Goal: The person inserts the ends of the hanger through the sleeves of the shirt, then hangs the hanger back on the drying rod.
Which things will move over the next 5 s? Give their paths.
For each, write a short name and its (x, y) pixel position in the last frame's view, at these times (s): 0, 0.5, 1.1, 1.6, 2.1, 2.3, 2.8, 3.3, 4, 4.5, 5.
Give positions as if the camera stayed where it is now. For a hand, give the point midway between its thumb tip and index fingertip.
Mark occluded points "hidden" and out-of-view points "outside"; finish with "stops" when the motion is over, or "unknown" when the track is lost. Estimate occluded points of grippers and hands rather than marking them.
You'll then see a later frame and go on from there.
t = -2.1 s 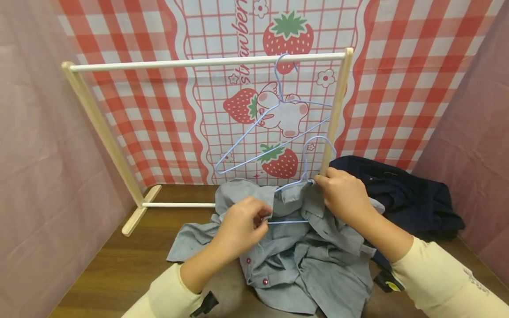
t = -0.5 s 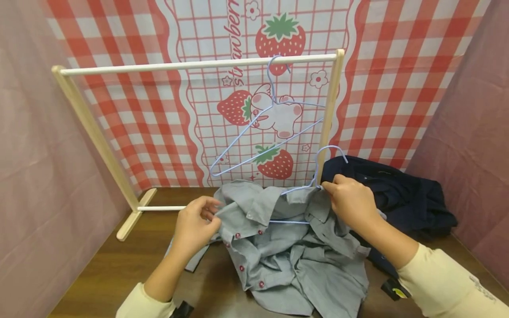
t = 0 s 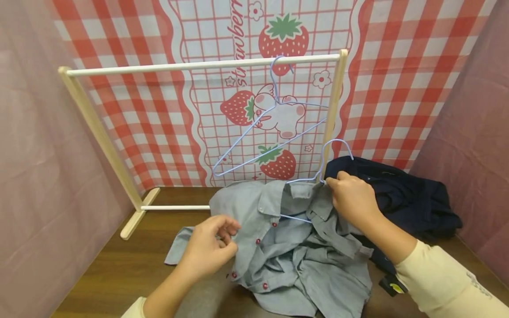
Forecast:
light blue wire hanger: (313, 184) (310, 184) (303, 192) (304, 196) (304, 189) (305, 188) (306, 192) (308, 197) (302, 195) (300, 191) (296, 193)
left hand: (239, 236) (258, 255) (271, 201) (260, 197) (275, 212) (273, 204) (268, 200) (266, 204) (263, 203) (261, 198) (263, 198)
right hand: (334, 185) (330, 186) (320, 191) (320, 195) (321, 190) (322, 190) (324, 193) (319, 197) (326, 189) (324, 197) (319, 197)

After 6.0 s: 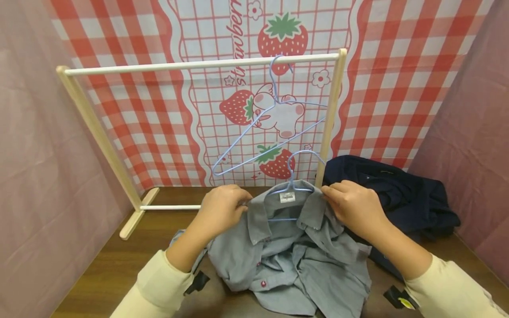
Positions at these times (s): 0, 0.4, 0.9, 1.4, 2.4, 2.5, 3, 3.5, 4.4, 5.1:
gray button-up shirt: (284, 248) (283, 250) (274, 249) (257, 252) (242, 255) (242, 255) (237, 255) (233, 251) (217, 227) (199, 206)
light blue wire hanger: (290, 191) (285, 193) (259, 186) (235, 190) (207, 195) (206, 196) (196, 195) (190, 186) (173, 147) (153, 113)
left hand: (256, 203) (241, 205) (217, 202) (196, 208) (172, 218) (171, 220) (165, 223) (161, 219) (143, 181) (119, 149)
right hand: (326, 192) (321, 197) (340, 190) (351, 173) (331, 153) (329, 152) stops

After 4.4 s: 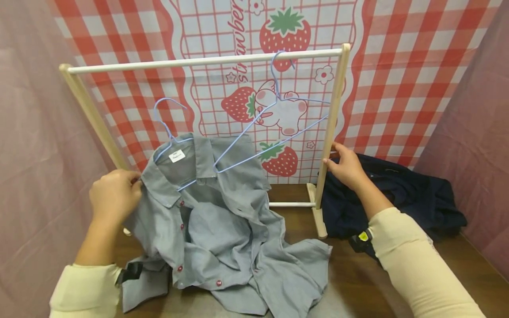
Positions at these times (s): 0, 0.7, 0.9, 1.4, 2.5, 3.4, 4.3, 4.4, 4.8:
gray button-up shirt: (219, 225) (200, 203) (194, 198) (179, 181) (176, 200) stops
light blue wire hanger: (174, 145) (154, 111) (149, 102) (140, 81) (148, 111) stops
left hand: (145, 178) (120, 146) (115, 138) (99, 117) (110, 141) (164, 145) (272, 210) (277, 213) (309, 217)
right hand: (329, 152) (329, 152) (329, 152) (329, 153) (329, 153) (330, 159) (363, 199) (366, 200) (387, 202)

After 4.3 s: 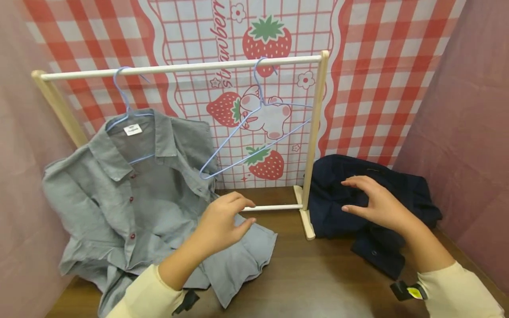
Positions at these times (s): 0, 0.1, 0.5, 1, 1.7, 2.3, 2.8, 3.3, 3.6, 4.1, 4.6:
navy blue shirt: (374, 210) (374, 210) (374, 210) (374, 210) (365, 206) (370, 212) (373, 225) (374, 236) stops
left hand: (260, 213) (265, 215) (297, 218) (325, 217) (338, 211) (339, 231) (342, 244) (339, 261) (334, 266) (325, 219) (325, 203)
right hand: (347, 197) (350, 199) (369, 200) (391, 186) unknown

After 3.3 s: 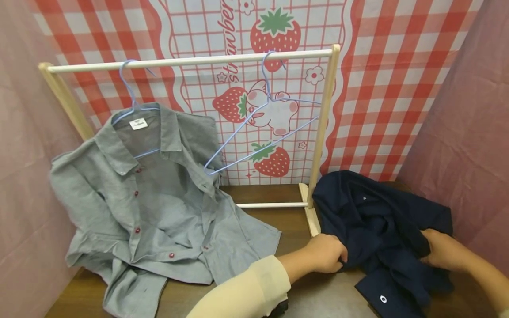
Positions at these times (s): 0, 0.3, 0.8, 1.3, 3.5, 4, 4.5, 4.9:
navy blue shirt: (382, 237) (381, 241) (380, 237) (380, 237) (372, 232) (370, 226) (364, 221) (348, 214)
left hand: (345, 262) (340, 267) (331, 218) (332, 202) (330, 208) (324, 198) (314, 198) (287, 194)
right hand: (416, 249) (413, 253) (444, 230) (425, 227) unknown

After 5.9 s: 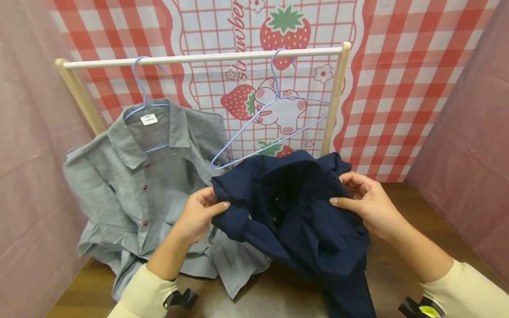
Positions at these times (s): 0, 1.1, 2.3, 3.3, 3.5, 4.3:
navy blue shirt: (294, 214) (294, 237) stops
left hand: (234, 200) (225, 221) (263, 199) (258, 209) (254, 206) (236, 190)
right hand: (336, 193) (339, 201) (350, 215) (359, 219) (367, 212) (369, 171)

